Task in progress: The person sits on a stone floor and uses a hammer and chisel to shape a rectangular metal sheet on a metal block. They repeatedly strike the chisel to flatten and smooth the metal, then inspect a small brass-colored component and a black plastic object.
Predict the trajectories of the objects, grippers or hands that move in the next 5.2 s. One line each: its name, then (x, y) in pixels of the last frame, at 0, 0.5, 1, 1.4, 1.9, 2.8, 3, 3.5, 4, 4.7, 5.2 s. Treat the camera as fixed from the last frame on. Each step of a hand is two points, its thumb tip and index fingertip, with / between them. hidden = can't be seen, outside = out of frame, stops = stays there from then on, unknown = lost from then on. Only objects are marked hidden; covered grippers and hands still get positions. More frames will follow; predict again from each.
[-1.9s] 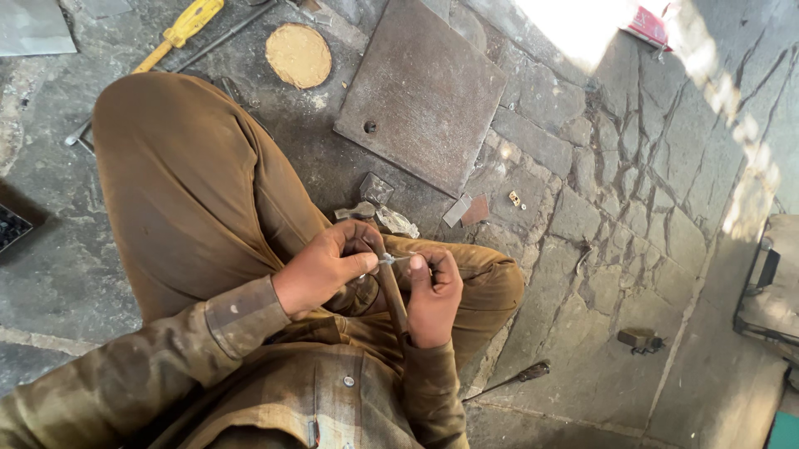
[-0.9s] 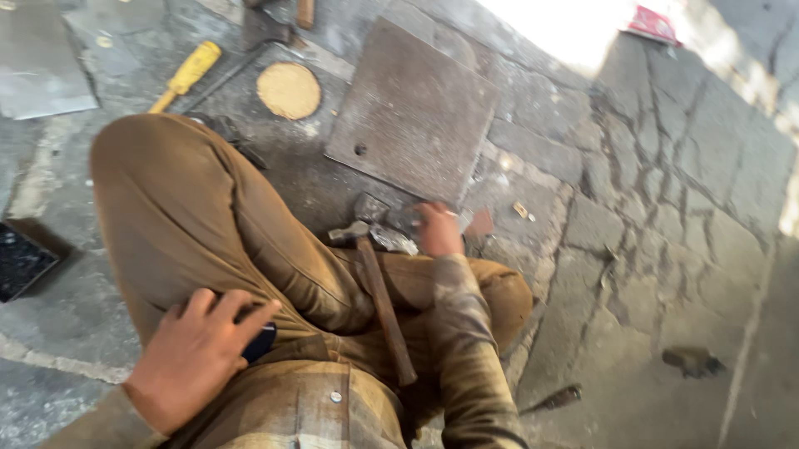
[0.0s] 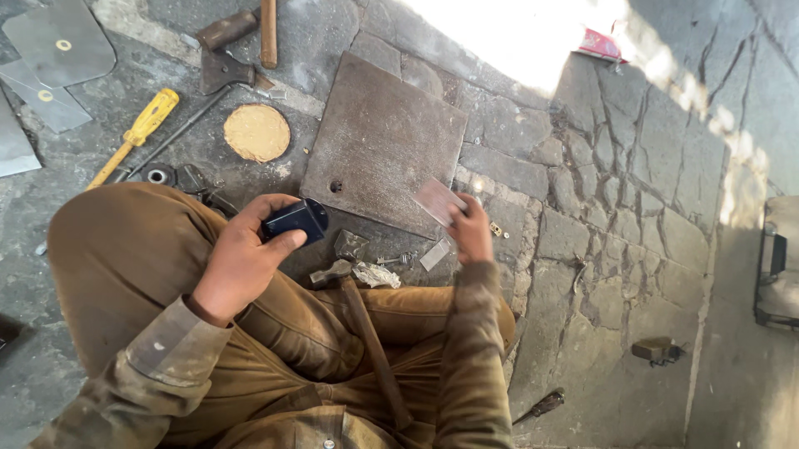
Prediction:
black lock casing: (296, 222) (299, 226) (305, 239) (301, 244) (295, 253) (350, 279) (378, 284) (383, 303) (387, 310) (381, 305) (381, 306)
small reddish-brown square sheet: (439, 201) (382, 166) (392, 173) stops
left hand: (304, 239)/(301, 209) (305, 239)/(304, 211) (312, 252)/(312, 225) (311, 254)/(305, 230) (308, 262)/(302, 239) (336, 284)/(346, 252) (367, 287)/(380, 247) (360, 295)/(385, 267) (382, 335)/(386, 281) (379, 333)/(375, 281) (380, 332)/(378, 285)
right hand: (450, 211)/(456, 199) (390, 184)/(410, 157) (373, 174)/(369, 149) (286, 152)/(252, 135) (279, 145)/(247, 130) (365, 267)/(376, 222) (390, 278)/(409, 240) (399, 306)/(436, 269) (389, 319)/(426, 287) (401, 322)/(414, 294) (382, 316)/(411, 284)

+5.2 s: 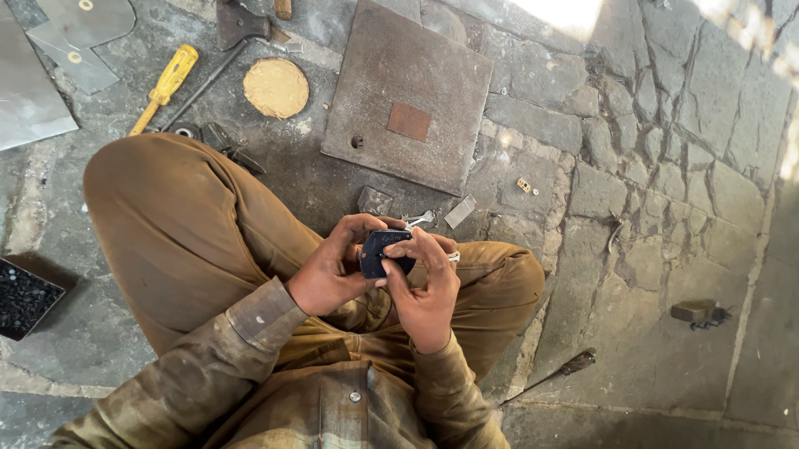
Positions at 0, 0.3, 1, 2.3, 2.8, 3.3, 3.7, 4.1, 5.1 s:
black lock casing: (386, 253) (385, 252) (386, 254) (385, 255) (368, 238) (367, 240) (368, 241) (341, 231) (427, 140)
left hand: (385, 281)/(382, 231) (386, 280)/(381, 229) (383, 284)/(380, 231) (382, 283)/(378, 231) (368, 261)/(353, 224) (367, 263)/(354, 227) (367, 266)/(353, 226) (356, 261)/(327, 204) (409, 167)/(429, 112)
right hand: (387, 264)/(416, 228) (386, 263)/(414, 230) (414, 276)/(394, 263) (408, 264)/(396, 251) (349, 314)/(383, 252) (355, 311)/(373, 258) (380, 309)/(398, 265) (510, 340)/(526, 337) (427, 170)/(466, 119)

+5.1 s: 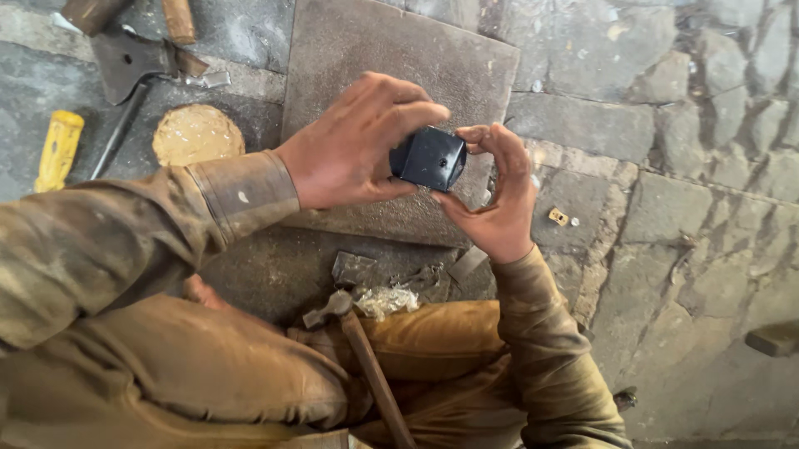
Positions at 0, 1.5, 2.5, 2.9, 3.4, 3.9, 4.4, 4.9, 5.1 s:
black lock casing: (429, 158) (408, 156) (404, 159) stops
left hand: (404, 192)/(431, 122) (388, 186)/(398, 119) (385, 188)/(396, 123) (380, 196)/(392, 133) (381, 196)/(396, 134) (382, 195)/(396, 133) stops
right hand: (430, 199)/(492, 129) (416, 195)/(459, 132) (412, 191)/(448, 133) (409, 203)/(442, 144) (410, 202)/(444, 144) (411, 200)/(444, 143) stops

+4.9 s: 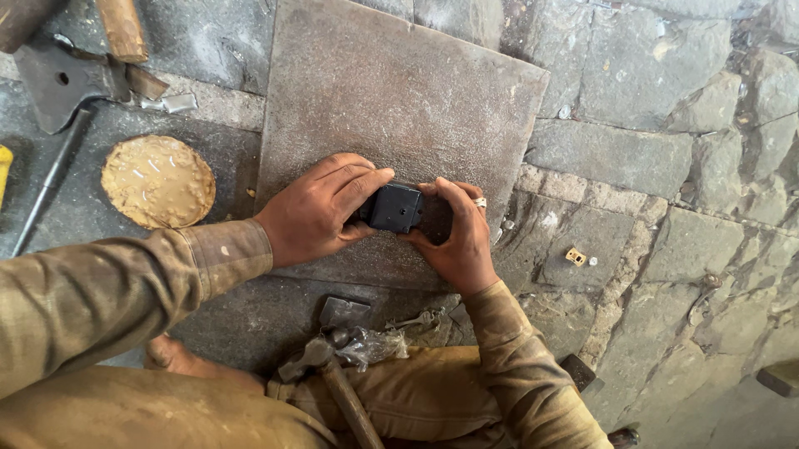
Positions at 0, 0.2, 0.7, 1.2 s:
black lock casing: (393, 208) (395, 206) (415, 198) (257, 235)
left hand: (370, 234)/(392, 172) (370, 232)/(391, 171) (384, 230)/(402, 156) (298, 214)/(269, 202)
right hand: (400, 236)/(437, 183) (402, 234)/(438, 182) (437, 254)/(522, 201) (408, 301)/(410, 273)

